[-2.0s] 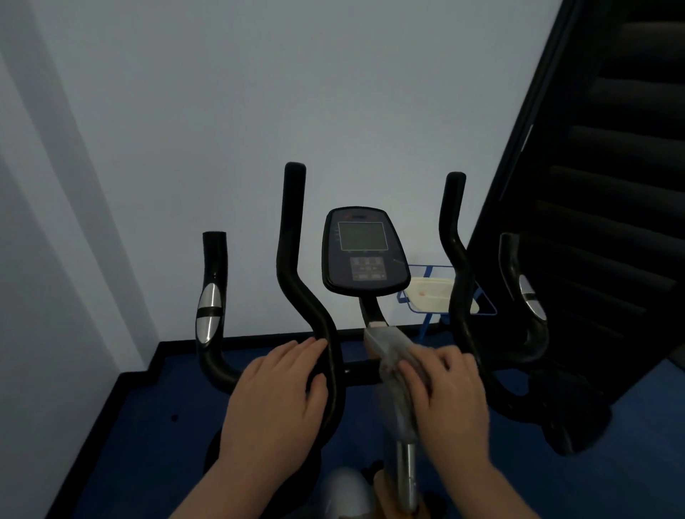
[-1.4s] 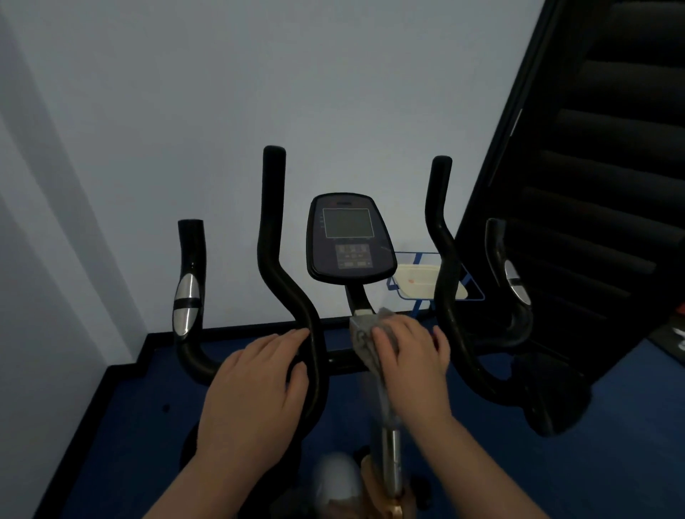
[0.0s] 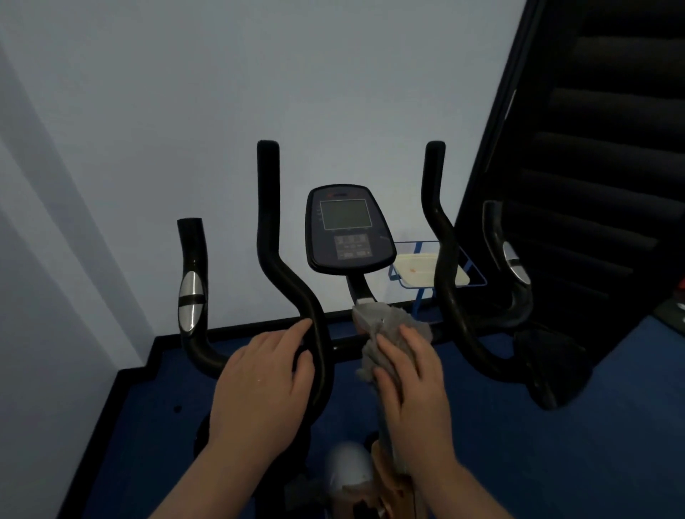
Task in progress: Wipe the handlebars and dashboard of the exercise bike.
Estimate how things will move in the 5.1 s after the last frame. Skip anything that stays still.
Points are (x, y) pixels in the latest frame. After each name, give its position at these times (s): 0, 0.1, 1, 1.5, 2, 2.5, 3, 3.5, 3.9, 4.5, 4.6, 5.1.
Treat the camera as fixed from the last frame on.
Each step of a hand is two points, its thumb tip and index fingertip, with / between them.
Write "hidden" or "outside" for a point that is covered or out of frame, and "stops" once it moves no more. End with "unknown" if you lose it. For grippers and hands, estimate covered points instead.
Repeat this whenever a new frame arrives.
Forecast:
gray cleaning cloth: (387, 340) (380, 336) (346, 332) (361, 329) (370, 325) (358, 321) (368, 330) (352, 323) (348, 330) (372, 316) (366, 320) (355, 327)
right hand: (380, 367)/(378, 336) (378, 349)/(375, 327) (342, 315)/(339, 315) (362, 328)/(357, 318) (378, 329)/(371, 322) (363, 315)/(353, 312) (372, 337)/(363, 323) (349, 318)/(351, 305) (350, 316)/(348, 318) (343, 339)/(338, 336) (358, 342)/(355, 338) (362, 329)/(356, 326)

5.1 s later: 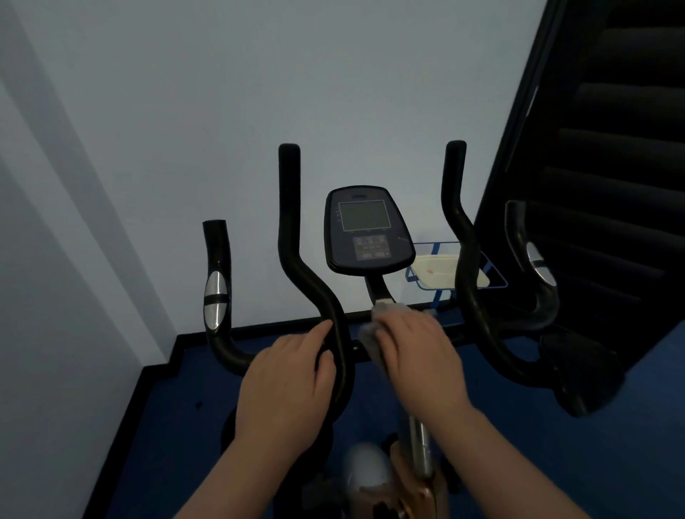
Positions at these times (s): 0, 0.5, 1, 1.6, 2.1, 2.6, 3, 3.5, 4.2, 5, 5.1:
gray cleaning cloth: (375, 327) (380, 330) (380, 318) (376, 319) (388, 317) (384, 330) (383, 334) (384, 331) (321, 326) (293, 355) (306, 356)
left hand: (327, 344)/(331, 309) (326, 345)/(330, 312) (326, 346)/(330, 315) (326, 345)/(330, 313) (325, 346)/(329, 312) (325, 343)/(329, 312) (326, 348)/(331, 319) (326, 345)/(329, 315) (260, 360)/(268, 328) (250, 368)/(262, 339) (250, 368)/(263, 338)
right hand: (382, 329)/(376, 326) (388, 314)/(383, 311) (384, 297)/(380, 300) (382, 321)/(369, 308) (392, 335)/(384, 314) (384, 333)/(370, 309) (380, 353)/(367, 331) (381, 336)/(367, 320) (321, 338)/(307, 313) (287, 354)/(269, 339) (306, 362)/(287, 345)

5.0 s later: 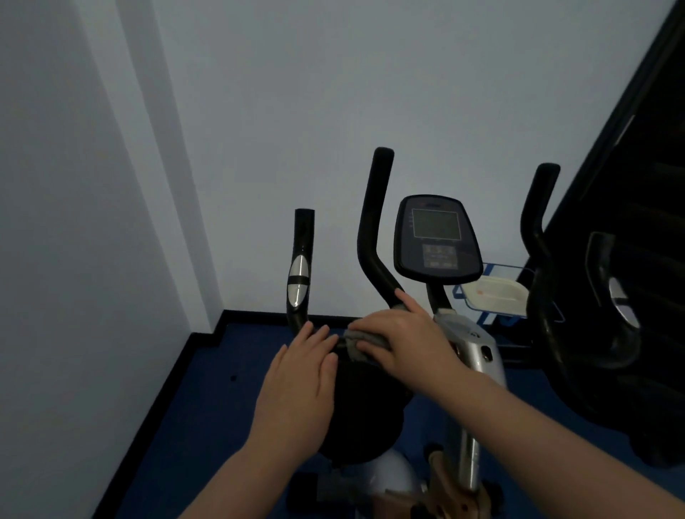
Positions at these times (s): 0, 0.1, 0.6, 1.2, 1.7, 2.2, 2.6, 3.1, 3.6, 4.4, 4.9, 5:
gray cleaning cloth: (365, 344) (377, 347) (374, 343) (331, 335) (295, 320) (292, 319) (294, 313) (302, 276) (306, 273) (304, 258) (306, 252) (304, 260)
left hand: (329, 347)/(339, 323) (330, 347)/(339, 323) (295, 329)/(312, 303) (292, 235)/(305, 204) (298, 233)/(309, 206) (295, 238)/(309, 206) (295, 234)/(311, 208) (289, 218)/(307, 205) (284, 216)/(309, 207) (280, 216)/(303, 204) (292, 231)/(303, 205) (291, 231)/(302, 205)
right hand: (360, 342)/(345, 325) (376, 353)/(361, 333) (367, 344)/(357, 324) (321, 328)/(327, 304) (290, 296)/(308, 293) (295, 293)/(312, 289) (298, 287)/(310, 273) (302, 249)/(308, 236) (304, 245)/(313, 237) (301, 231)/(301, 225) (301, 231)/(310, 220) (301, 241)/(313, 233)

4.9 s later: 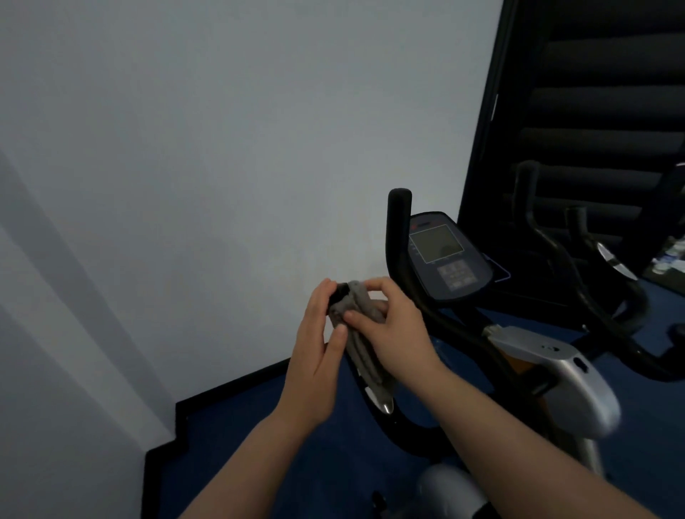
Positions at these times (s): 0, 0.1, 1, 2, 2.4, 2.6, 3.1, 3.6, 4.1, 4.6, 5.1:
gray cleaning cloth: (363, 338) (369, 349) (439, 439) (448, 437) (481, 419) (448, 434) (413, 418) (373, 364) (375, 349) (362, 327) (361, 334)
left hand: (340, 321)/(332, 282) (339, 320)/(331, 282) (366, 358)/(359, 315) (361, 360)/(350, 319) (363, 362)/(354, 322) (361, 362)/(353, 323) (370, 359)/(320, 281) (336, 315)/(333, 281) (351, 320)/(331, 282) (342, 312)/(331, 283) (334, 312)/(332, 282)
right hand: (344, 313)/(350, 297) (351, 327)/(365, 313) (420, 438)/(411, 408) (439, 452)/(447, 433) (475, 429)/(461, 414) (440, 444)/(426, 419) (383, 390)/(379, 384) (349, 330)/(346, 316) (348, 317)/(346, 310) (342, 304)/(342, 281) (344, 315)/(343, 282)

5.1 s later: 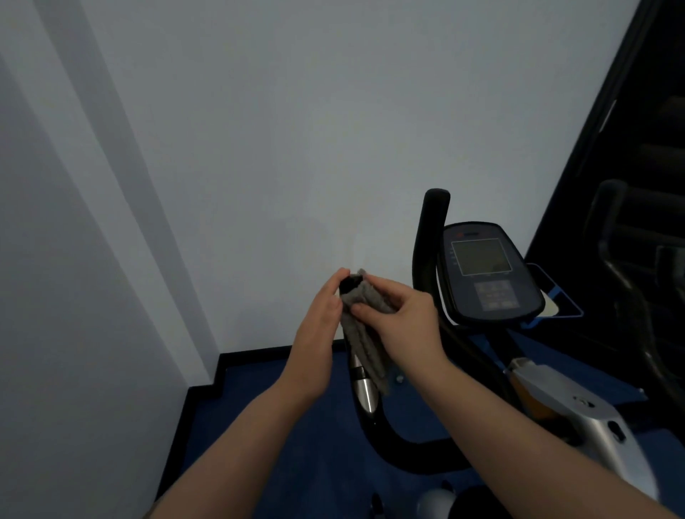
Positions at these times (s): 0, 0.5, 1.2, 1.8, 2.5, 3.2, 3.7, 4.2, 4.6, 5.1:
gray cleaning cloth: (366, 330) (367, 333) (364, 328) (361, 320) (364, 350) (361, 345) (360, 338) (360, 335) (360, 341) (361, 335)
left hand: (337, 300)/(348, 272) (342, 291)/(349, 269) (332, 295)/(348, 272) (323, 291)/(348, 272) (322, 286)/(350, 269) (332, 282)/(352, 269) (334, 286)/(349, 267) stops
right hand: (353, 306)/(361, 274) (356, 315)/(364, 281) (352, 310)/(355, 294) (347, 299)/(349, 286) (346, 325)/(350, 324) (344, 319)/(349, 324) (344, 316)/(347, 317) (342, 317)/(346, 311) (347, 321)/(350, 318) (347, 302)/(350, 309)

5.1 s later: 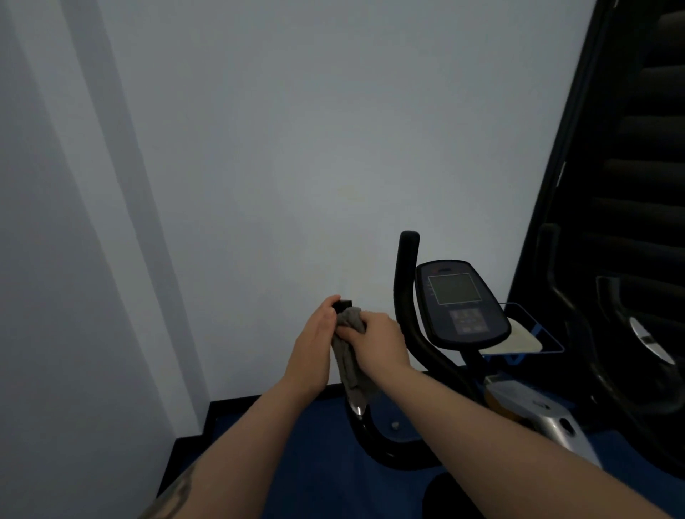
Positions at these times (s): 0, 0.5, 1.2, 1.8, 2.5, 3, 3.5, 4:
gray cleaning cloth: (351, 351) (345, 368) (345, 352) (353, 361) (338, 348) (342, 335) (348, 366) (389, 440)
left hand: (330, 309)/(340, 297) (332, 304)/(342, 293) (325, 308)/(339, 296) (319, 311)/(339, 295) (315, 315)/(337, 298) (310, 303)/(333, 293) (331, 332)/(334, 303) (359, 389)/(360, 351)
right hand: (339, 323)/(341, 329) (336, 351)/(344, 346) (336, 328)/(342, 331) (343, 331)/(344, 339) (346, 326)/(339, 336) (337, 303)/(333, 288) (334, 339)/(336, 343) (371, 439)/(388, 424)

